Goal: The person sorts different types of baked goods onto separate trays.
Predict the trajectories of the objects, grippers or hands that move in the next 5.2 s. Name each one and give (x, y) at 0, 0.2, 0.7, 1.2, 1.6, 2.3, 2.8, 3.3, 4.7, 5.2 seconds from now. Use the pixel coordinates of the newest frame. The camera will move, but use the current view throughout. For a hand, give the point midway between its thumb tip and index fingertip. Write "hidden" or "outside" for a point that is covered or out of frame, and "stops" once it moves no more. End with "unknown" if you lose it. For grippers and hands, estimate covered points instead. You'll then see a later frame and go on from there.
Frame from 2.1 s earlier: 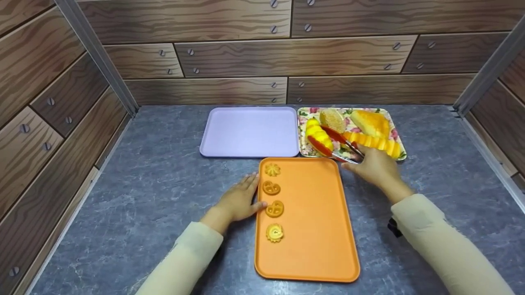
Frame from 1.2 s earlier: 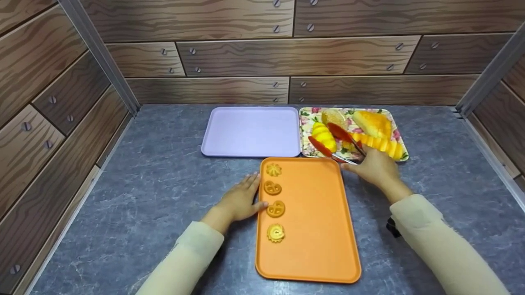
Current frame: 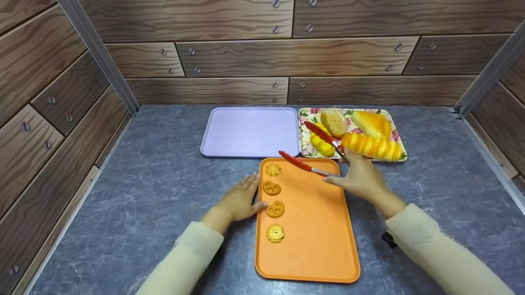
red-tipped metal tongs: (322, 155) (316, 162) (306, 172) (302, 178) (301, 178) (301, 177) stops
right hand: (338, 166) (334, 170) (323, 182) (318, 186) (318, 184) (319, 184) (318, 182) (317, 182) (314, 186) (315, 181)

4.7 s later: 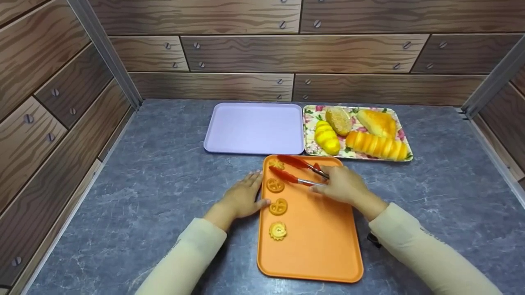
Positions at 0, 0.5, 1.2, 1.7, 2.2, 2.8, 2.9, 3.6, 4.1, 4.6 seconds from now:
red-tipped metal tongs: (304, 174) (303, 172) (291, 154) (281, 152) (279, 152) (280, 151) (281, 151) (286, 153) (291, 165) (299, 181)
flower-shaped cookie: (277, 163) (276, 161) (265, 145) (257, 143) stops
right hand: (318, 184) (319, 180) (307, 162) (294, 163) (293, 160) (294, 163) (295, 163) (300, 163) (308, 172) (315, 194)

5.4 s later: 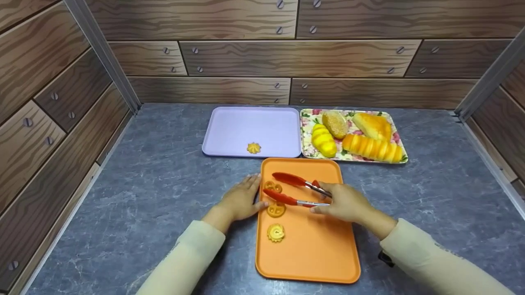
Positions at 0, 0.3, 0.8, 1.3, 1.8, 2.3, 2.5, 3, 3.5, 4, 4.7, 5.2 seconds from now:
red-tipped metal tongs: (302, 193) (301, 193) (302, 192) (301, 176) (295, 157) (292, 155) (292, 155) (293, 155) (297, 152) (302, 147) (313, 162) (313, 184)
darker pretzel-shaped cookie: (272, 188) (272, 188) (273, 186) (271, 167) (269, 148) stops
right hand: (319, 198) (319, 196) (320, 196) (317, 184) (311, 165) (306, 167) (306, 165) (306, 168) (310, 162) (318, 156) (329, 171) (329, 193)

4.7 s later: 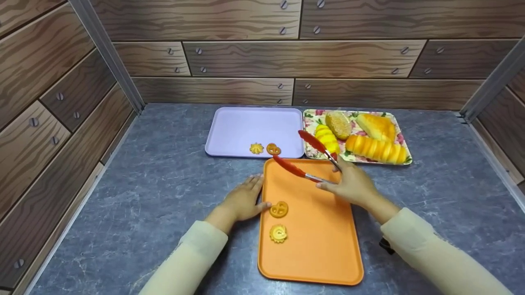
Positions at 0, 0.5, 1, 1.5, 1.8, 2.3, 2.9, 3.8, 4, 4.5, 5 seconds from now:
red-tipped metal tongs: (316, 163) (316, 185) (318, 203) (315, 209) (316, 209) (315, 210) (320, 195) (313, 157) (313, 152) (309, 147) (309, 148)
lighter pretzel-shaped cookie: (279, 209) (279, 209) (279, 209) (279, 209) (279, 209) (278, 210) (283, 194) (285, 145) (285, 140) (287, 135) (288, 137)
right hand: (332, 172) (332, 194) (337, 206) (334, 210) (333, 210) (333, 211) (338, 198) (330, 165) (328, 160) (324, 159) (322, 158)

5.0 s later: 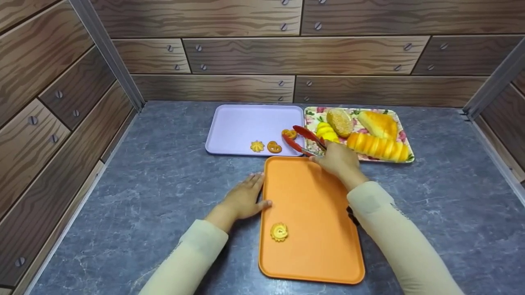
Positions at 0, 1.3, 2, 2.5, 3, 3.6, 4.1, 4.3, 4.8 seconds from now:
red-tipped metal tongs: (310, 146) (312, 137) (313, 147) (311, 172) (313, 200) (315, 223) stops
right hand: (323, 156) (327, 147) (330, 157) (329, 178) (331, 203) (334, 222) stops

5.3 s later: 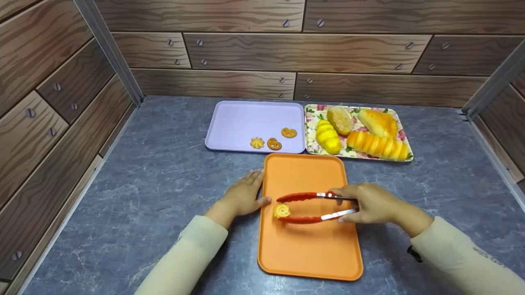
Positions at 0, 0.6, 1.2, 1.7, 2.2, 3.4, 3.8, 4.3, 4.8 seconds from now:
red-tipped metal tongs: (319, 207) (319, 168) (315, 154) (316, 154) (316, 154) (323, 143) (337, 139) (357, 144) (376, 159)
round swirl cookie: (281, 211) (285, 160) (288, 141) (292, 143) stops
right hand: (338, 207) (336, 175) (331, 162) (332, 163) (332, 170) (339, 153) (351, 151) (371, 157) (388, 172)

